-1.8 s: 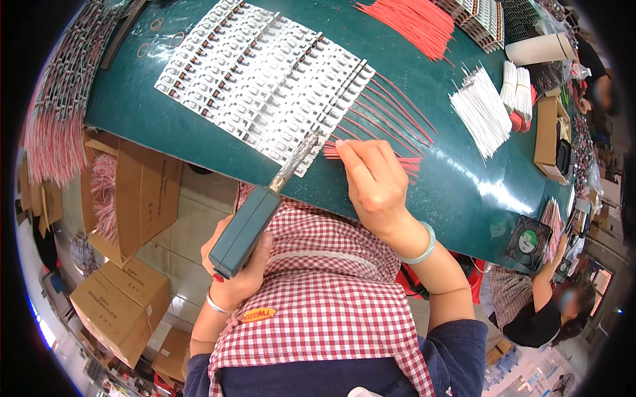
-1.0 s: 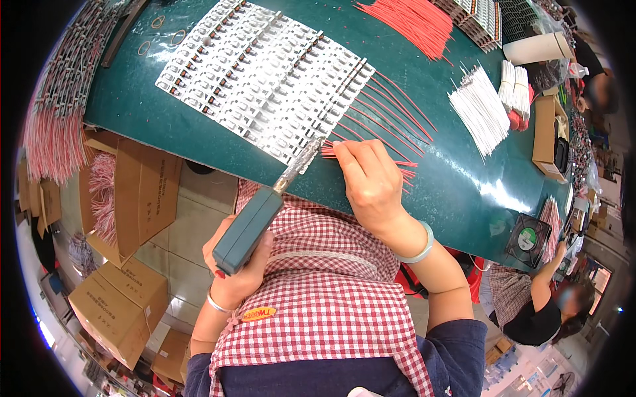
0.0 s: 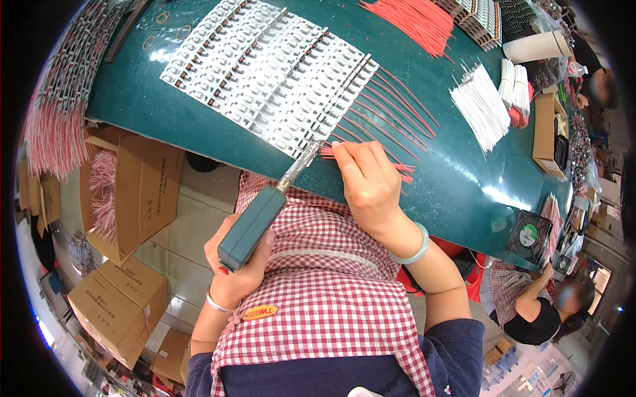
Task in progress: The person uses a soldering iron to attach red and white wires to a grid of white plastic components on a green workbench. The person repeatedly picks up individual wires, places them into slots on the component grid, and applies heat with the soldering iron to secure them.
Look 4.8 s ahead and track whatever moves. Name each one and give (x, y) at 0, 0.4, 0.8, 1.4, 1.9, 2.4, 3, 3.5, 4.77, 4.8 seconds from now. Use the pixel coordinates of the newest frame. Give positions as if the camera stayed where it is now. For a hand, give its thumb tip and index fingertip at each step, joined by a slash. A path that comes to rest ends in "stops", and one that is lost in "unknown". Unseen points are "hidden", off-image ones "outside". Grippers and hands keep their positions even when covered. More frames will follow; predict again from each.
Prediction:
dark green soldering gun: (258, 218) (250, 224) (245, 227) (255, 226) (246, 231) (255, 226) (242, 232) (246, 234) (220, 200) (220, 197)
small bunch of red wires: (368, 161) (367, 161) (367, 164) (362, 170) (362, 170) (363, 171) (362, 171) (357, 176) (408, 84) (412, 69)
left hand: (269, 236)/(259, 220) (264, 241)/(254, 226) (261, 243)/(251, 225) (265, 244)/(255, 227) (260, 245)/(252, 232) (266, 243)/(256, 228) (258, 248)/(248, 231) (257, 248)/(250, 234) (237, 218)/(226, 199) (238, 214)/(227, 195)
right hand: (345, 162)/(339, 143) (345, 162)/(340, 144) (344, 170)/(340, 147) (338, 172)/(332, 154) (336, 173)/(334, 152) (337, 170)/(335, 152) (335, 170)/(333, 152) (330, 178)/(328, 159) (380, 86)/(374, 73) (388, 64)/(380, 53)

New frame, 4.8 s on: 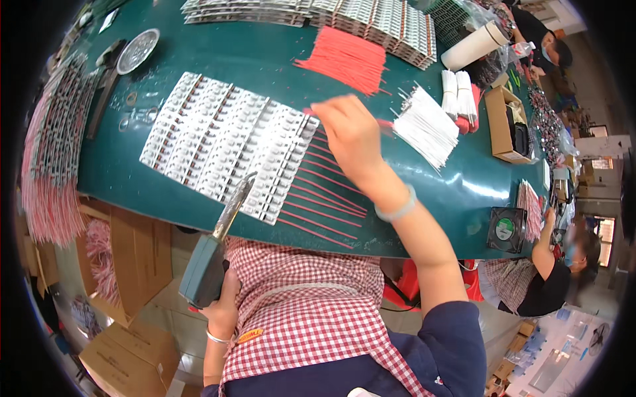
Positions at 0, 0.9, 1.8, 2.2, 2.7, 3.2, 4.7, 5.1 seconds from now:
dark green soldering gun: (209, 258) (186, 237) (189, 221) (154, 204) (216, 179) (251, 191) (256, 201) (256, 204)
small bunch of white wires: hidden hidden hidden (410, 143) (379, 142) (354, 144) (354, 145) (353, 149)
left hand: (226, 271)/(214, 256) (209, 248)/(212, 248) (227, 237)/(203, 207) (193, 211)/(169, 182) (245, 206)/(226, 175) (270, 209)/(259, 196) (270, 215)/(262, 199) (268, 217)/(261, 203)
right hand: (326, 118)/(317, 111) (416, 120)/(417, 119) (372, 151)/(372, 145) (383, 149)/(383, 139) (356, 139)/(356, 128) (337, 147)/(329, 131) (335, 150)/(330, 134) (334, 157)/(330, 138)

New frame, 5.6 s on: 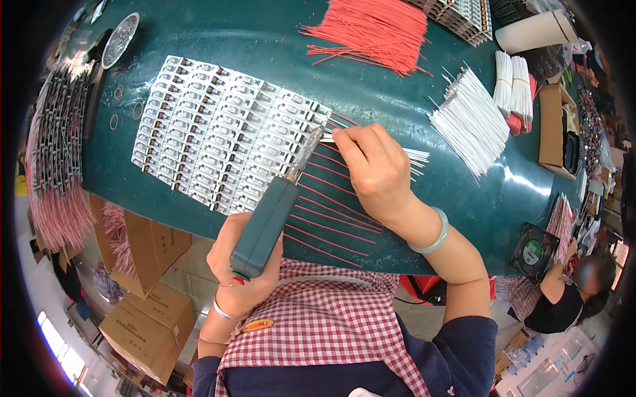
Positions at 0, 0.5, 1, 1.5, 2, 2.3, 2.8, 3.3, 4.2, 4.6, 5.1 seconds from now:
dark green soldering gun: (269, 217) (251, 228) (257, 229) (267, 228) (248, 240) (248, 241) (260, 235) (244, 247) (259, 243) (249, 252) (250, 252)
small bunch of white wires: (375, 148) (374, 147) (369, 157) (370, 157) (369, 157) (366, 168) (364, 166) (364, 165) (360, 174) (360, 174) (356, 181)
left hand: (274, 233)/(265, 221) (266, 238)/(256, 225) (269, 242)/(258, 230) (274, 240)/(262, 232) (264, 252)/(252, 236) (263, 252)/(252, 238) (268, 247)/(259, 237) (262, 255)/(251, 244) (268, 254)/(258, 246) (262, 261)/(254, 249) (262, 262)/(253, 252)
right hand: (348, 152)/(343, 133) (350, 150)/(341, 133) (347, 161)/(336, 141) (342, 162)/(337, 142) (342, 160)/(338, 143) (345, 170)/(332, 152) (341, 172)/(330, 150) (340, 170)/(330, 150) (334, 180)/(328, 160) (334, 180)/(328, 160) (333, 187)/(324, 167)

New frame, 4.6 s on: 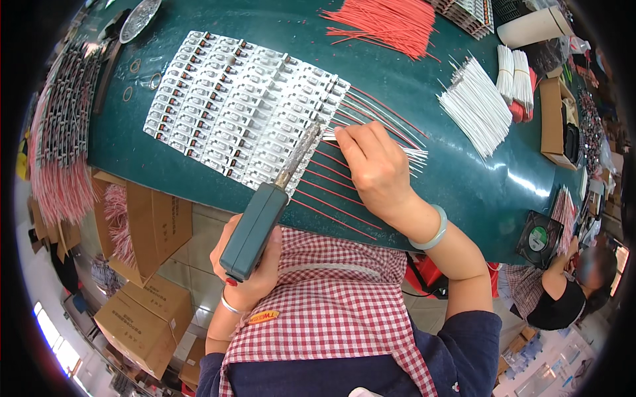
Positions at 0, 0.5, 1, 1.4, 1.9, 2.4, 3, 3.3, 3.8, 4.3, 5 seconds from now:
dark green soldering gun: (259, 222) (261, 224) (268, 224) (254, 235) (261, 232) (264, 231) (254, 240) (258, 240) (254, 244) (250, 248) (257, 246)
small bunch of white wires: (375, 146) (371, 153) (371, 153) (369, 152) (366, 164) (366, 165) (365, 168) (361, 171) (361, 170) (357, 180) (357, 180)
left hand: (272, 233)/(266, 219) (273, 235)/(264, 223) (276, 236)/(266, 228) (269, 246)/(257, 231) (273, 244)/(259, 231) (272, 243)/(262, 233) (267, 249)/(257, 235) (269, 250)/(256, 237) (267, 251)/(258, 243) stops
right hand: (349, 152)/(344, 132) (348, 159)/(341, 138) (344, 160)/(339, 139) (347, 157)/(337, 138) (343, 168)/(334, 148) (340, 167)/(335, 149) (341, 175)/(334, 156) (339, 176)/(329, 156) (334, 175)/(330, 156) (335, 184)/(325, 165) (330, 182)/(325, 165)

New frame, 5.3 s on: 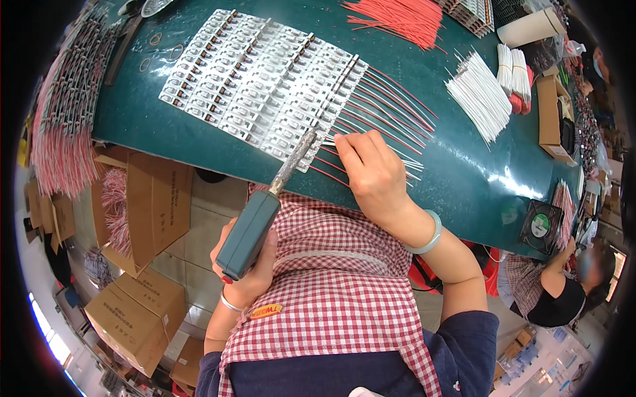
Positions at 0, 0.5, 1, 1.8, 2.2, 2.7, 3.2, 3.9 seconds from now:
dark green soldering gun: (253, 226) (263, 228) (258, 230) (263, 234) (258, 235) (250, 242) (256, 241) (258, 241)
small bunch of white wires: (372, 155) (369, 160) (367, 161) (362, 168) (362, 168) (359, 174) (357, 179) (358, 179)
left hand: (270, 236)/(261, 225) (273, 238)/(263, 226) (271, 239)/(263, 230) (272, 244)/(260, 233) (270, 245)/(261, 237) (265, 249)/(255, 238) (267, 251)/(256, 240) (267, 251)/(257, 244)
right hand: (349, 158)/(342, 138) (345, 165)/(340, 146) (345, 167)/(337, 146) (338, 171)/(330, 151) (338, 172)/(330, 152) (338, 174)/(329, 156) (335, 178)/(329, 160) (336, 177)/(326, 161)

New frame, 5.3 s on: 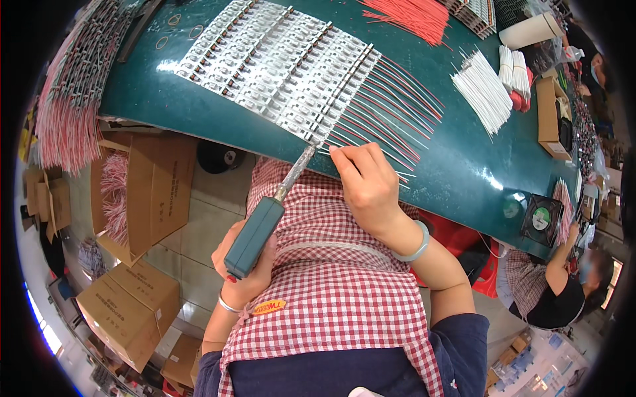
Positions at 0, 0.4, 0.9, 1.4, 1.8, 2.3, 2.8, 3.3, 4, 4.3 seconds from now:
dark green soldering gun: (259, 228) (263, 227) (238, 225) (217, 210) (231, 229) (236, 219) (234, 224) (209, 215) (185, 135) (196, 134)
small bunch of white wires: (365, 168) (365, 169) (365, 165) (337, 143) (325, 144) (325, 146) (326, 146) hidden hidden hidden
left hand: (271, 239)/(261, 228) (271, 238)/(264, 230) (256, 236)/(246, 221) (239, 219)/(226, 200) (246, 235)/(237, 224) (246, 225)/(238, 215) (247, 232)/(240, 222) (231, 221)/(221, 207) (213, 144)/(208, 130) (224, 141)/(215, 130)
right hand: (345, 166)/(336, 149) (345, 167)/(336, 148) (344, 165)/(337, 150) (308, 139)/(300, 125) (297, 138)/(293, 128) (302, 137)/(294, 129) (300, 136)/(295, 130) (308, 140)/(319, 133) (466, 106)/(473, 93) (467, 98)/(468, 95)

